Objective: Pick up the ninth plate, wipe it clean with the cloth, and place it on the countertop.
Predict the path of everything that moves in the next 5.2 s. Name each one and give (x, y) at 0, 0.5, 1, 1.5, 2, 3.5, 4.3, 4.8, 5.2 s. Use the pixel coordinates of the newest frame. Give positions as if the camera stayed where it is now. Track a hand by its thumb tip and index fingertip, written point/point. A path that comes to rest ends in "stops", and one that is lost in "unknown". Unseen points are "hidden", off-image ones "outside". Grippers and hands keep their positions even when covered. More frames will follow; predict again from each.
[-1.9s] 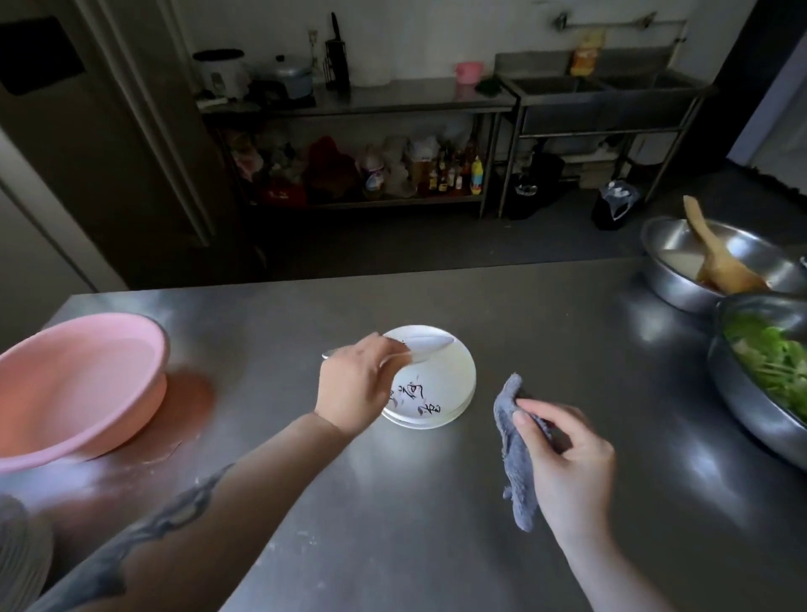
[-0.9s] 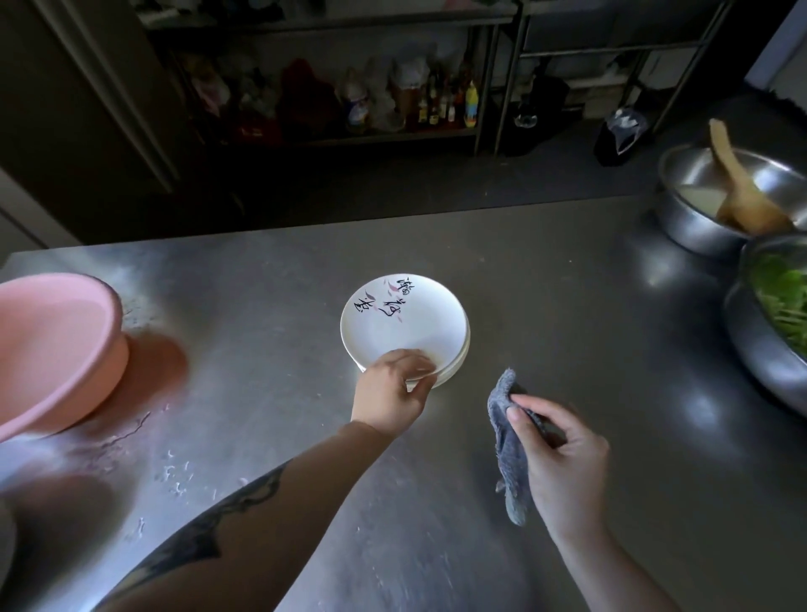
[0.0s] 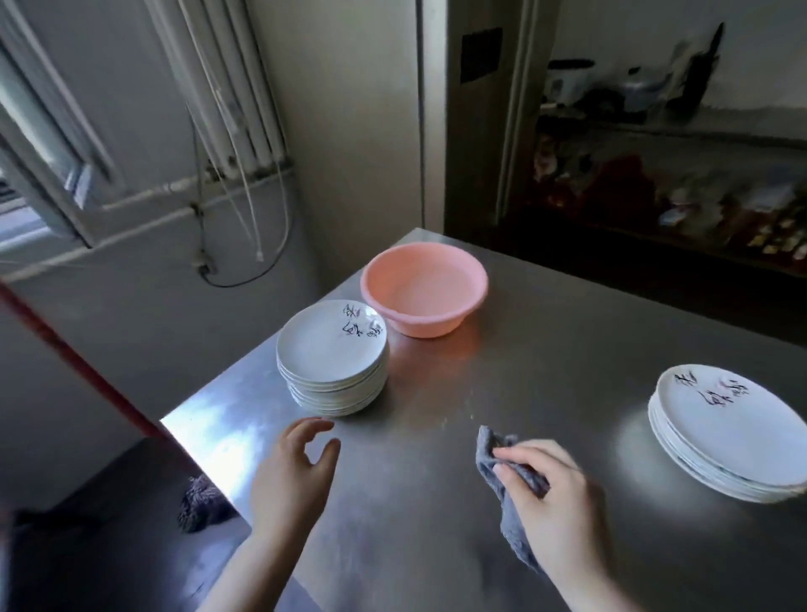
gray cloth: (508, 492) (372, 399) (366, 398) (410, 411) outside (637, 586) (653, 530) (662, 542) (666, 548)
white plate with calligraphy: (332, 341) (337, 344) (337, 345) (353, 338) (563, 515) (625, 602) (624, 605) outside outside
left hand: (335, 439)/(334, 426) (285, 339)/(270, 342) (283, 337)/(271, 346) (297, 328)/(295, 314) (499, 495)/(501, 475) (554, 531)/(560, 535) (596, 513)/(600, 502) (578, 542)/(581, 527) (571, 541)/(556, 522)
right hand: (498, 473)/(491, 465) (375, 384)/(364, 375) (374, 382)/(359, 371) (422, 394)/(407, 380) (724, 584)/(722, 570) (657, 608)/(636, 585) (668, 546)/(655, 529) (683, 569)/(664, 554) (685, 569)/(668, 557)

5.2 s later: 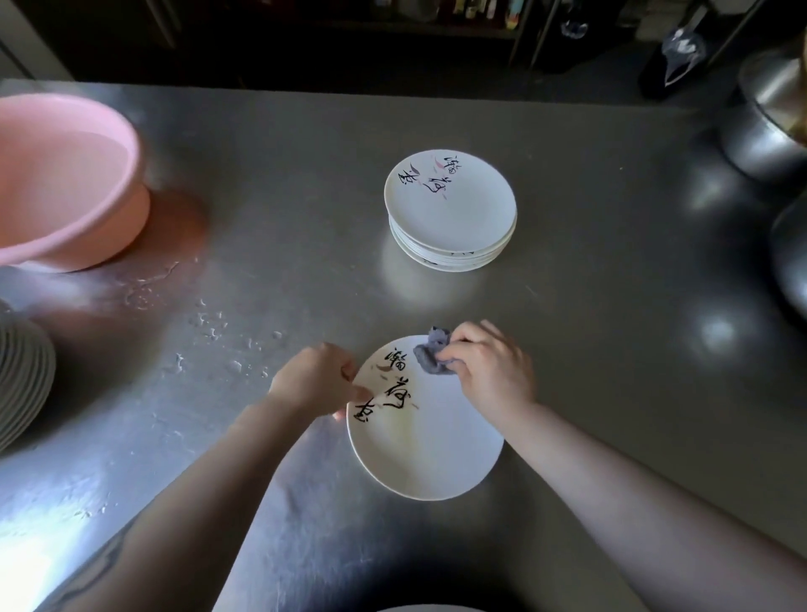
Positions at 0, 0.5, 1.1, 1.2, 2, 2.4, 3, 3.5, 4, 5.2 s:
gray cloth: (435, 352) (430, 352) (419, 350) (438, 348) (421, 344) (418, 345) (461, 431) (497, 463) (508, 474) outside
white plate with calligraphy: (425, 418) (429, 414) (426, 411) (423, 402) (429, 406) (430, 404) (431, 406) (434, 419) (432, 412) outside
left hand: (365, 395)/(347, 387) (378, 383)/(365, 374) (379, 361)/(361, 362) (358, 372)/(341, 374) (381, 360)/(361, 369) (387, 352)/(370, 358) (353, 402)/(350, 410) (391, 453)/(391, 438) (414, 494)/(414, 482) outside
right hand: (452, 360)/(438, 358) (443, 359)/(432, 359) (433, 355)/(420, 356) (456, 353)/(439, 354) (438, 347)/(425, 347) (433, 348)/(420, 346) (472, 441)/(458, 431) (494, 452)/(484, 443) (505, 461)/(496, 447) (607, 5)/outside

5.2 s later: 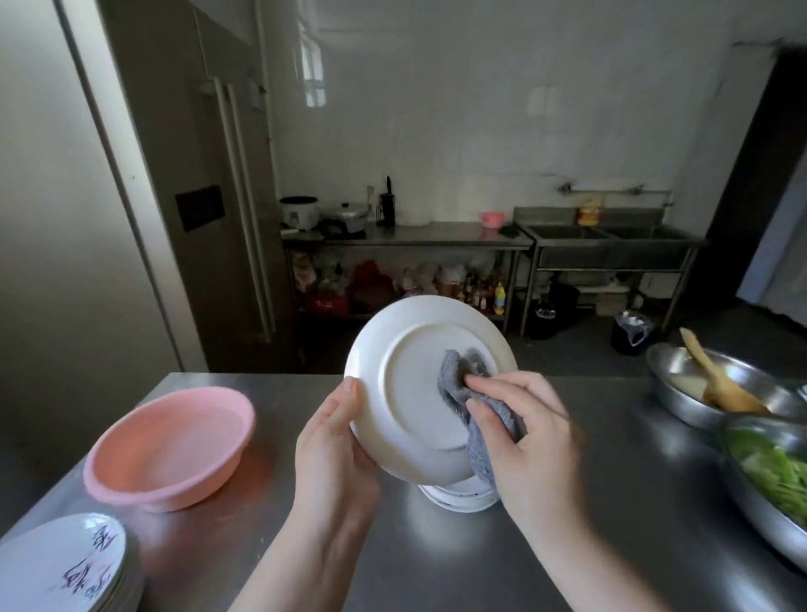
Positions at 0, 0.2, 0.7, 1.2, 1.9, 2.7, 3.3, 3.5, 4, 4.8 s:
gray cloth: (470, 404) (452, 369) (435, 326) (416, 331) (485, 415) (498, 403) (445, 352) (441, 360) (382, 412) (417, 434)
white plate with calligraphy: (430, 389) (428, 385) (420, 405) (414, 408) (414, 394) (423, 372) (435, 419) (428, 417) (425, 381) (416, 393)
left hand: (358, 383)/(383, 376) (359, 373)/(385, 372) (351, 371)/(370, 376) (362, 373)/(377, 373) (345, 382)/(366, 383) (354, 367)/(375, 355) (399, 380)/(407, 383) (391, 379)/(402, 382) (355, 368)/(380, 375) (355, 380)/(390, 382)
right hand: (474, 403)/(468, 381) (453, 369)/(444, 342) (438, 327)/(428, 305) (419, 326)/(409, 311) (485, 392)/(481, 375) (497, 375)/(495, 360) (443, 344)/(437, 328) (438, 351)/(434, 333) (403, 410)/(388, 402) (421, 431)/(417, 415)

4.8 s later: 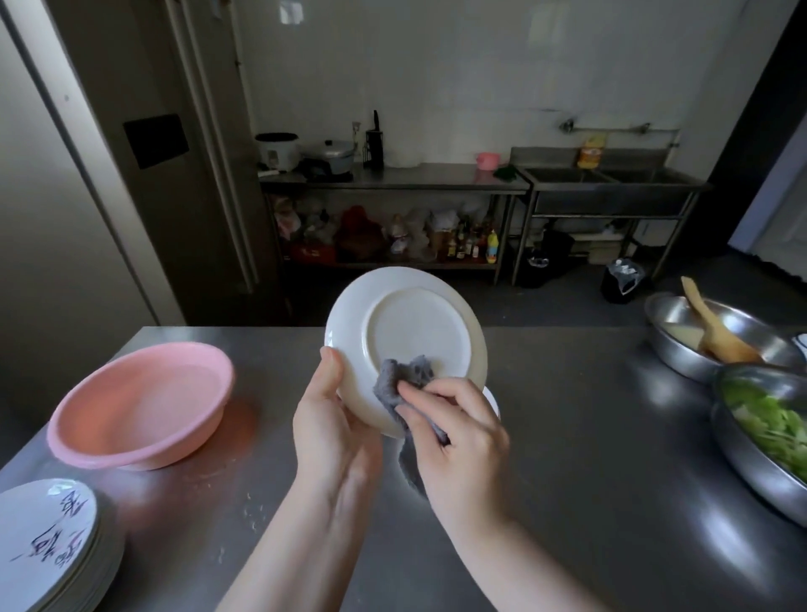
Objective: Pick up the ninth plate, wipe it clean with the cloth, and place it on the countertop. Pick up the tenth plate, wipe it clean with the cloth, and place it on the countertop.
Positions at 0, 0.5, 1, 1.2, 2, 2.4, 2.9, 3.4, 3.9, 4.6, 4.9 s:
gray cloth: (406, 401) (535, 465) (545, 480) (537, 487) (482, 518) (272, 604) (68, 610) (48, 607) (62, 603) (409, 593) (529, 609)
white plate with calligraphy: (405, 351) (429, 382) (445, 407) (443, 410) (449, 401) stops
white plate with calligraphy: (38, 545) (38, 545) (38, 545) (38, 545) (38, 545) (38, 545) (38, 545) (12, 565) outside (332, 588) outside
left hand: (334, 342)/(375, 342) (414, 360)/(419, 366) (461, 418)/(459, 421) (464, 436)/(462, 437) (358, 530)/(364, 507) outside outside outside outside (265, 610)/(257, 589) outside
right hand: (411, 398)/(406, 381) (534, 431)/(537, 414) (545, 451)/(549, 435) (537, 458)/(540, 442) (473, 506)/(468, 487) (270, 610)/(251, 596) (71, 599)/(47, 586) (57, 588)/(32, 575) (70, 580)/(48, 566) (408, 563)/(404, 546) (520, 583)/(515, 566)

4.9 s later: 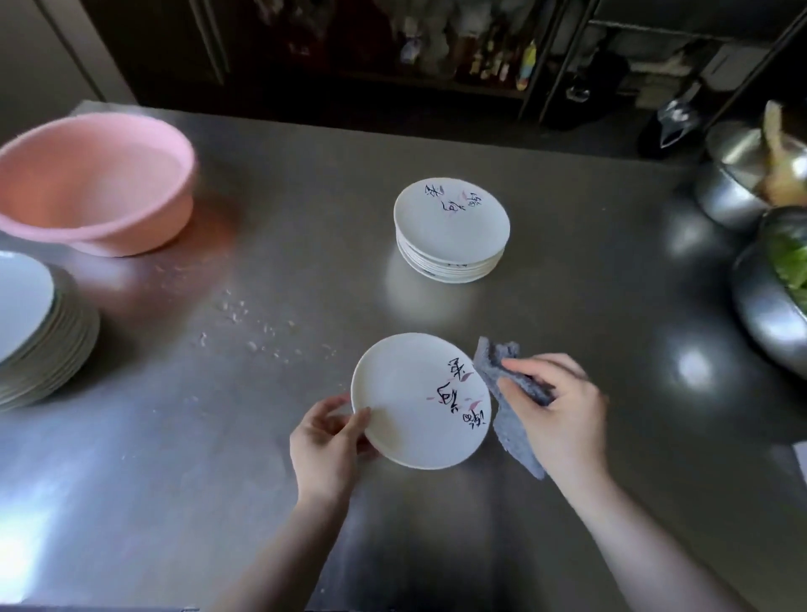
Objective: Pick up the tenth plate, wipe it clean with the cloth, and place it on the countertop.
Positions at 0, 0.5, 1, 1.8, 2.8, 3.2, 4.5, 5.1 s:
gray cloth: (508, 401) (496, 420) (425, 389) (426, 359) (453, 362) (450, 363) (461, 366) (407, 450)
white plate with calligraphy: (421, 400) (443, 415) (444, 414) (438, 414) (453, 412) (447, 415) (437, 395) (435, 403)
left hand: (366, 416)/(356, 402) (372, 415)/(367, 407) (379, 397)/(385, 380) (412, 363)/(413, 356) (391, 392)/(380, 397) (392, 395)/(378, 393) (381, 367)/(371, 371) (373, 386)/(365, 397)
right hand: (503, 381)/(502, 366) (491, 403)/(487, 390) (434, 390)/(421, 386) (439, 367)/(431, 368) (476, 366)/(461, 367) (466, 368)/(456, 370) (478, 364)/(465, 364) (406, 445)/(399, 439)

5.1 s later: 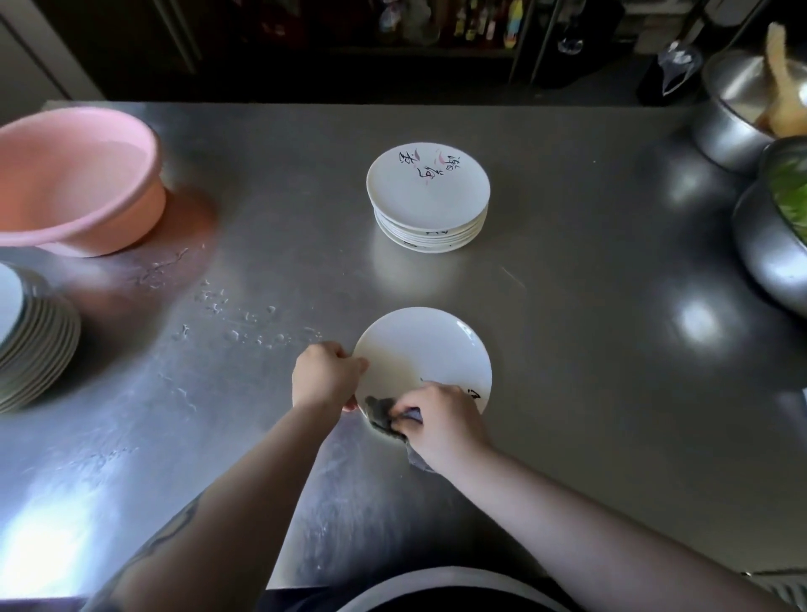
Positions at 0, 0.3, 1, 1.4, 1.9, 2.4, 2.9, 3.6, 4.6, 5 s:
gray cloth: (393, 424) (472, 396) (496, 402) (509, 350) (540, 161) hidden hidden hidden hidden outside
white plate with calligraphy: (421, 375) (422, 372) (423, 371) (426, 336) (437, 143) hidden hidden hidden hidden hidden
left hand: (357, 363)/(350, 374) (363, 385)/(360, 381) (418, 447)/(417, 431) (408, 339)/(397, 347) (306, 104)/(334, 118) unknown
right hand: (392, 419)/(385, 413) (466, 389)/(462, 378) (491, 393)/(487, 380) (502, 329)/(501, 318) (533, 138)/(539, 83) unknown

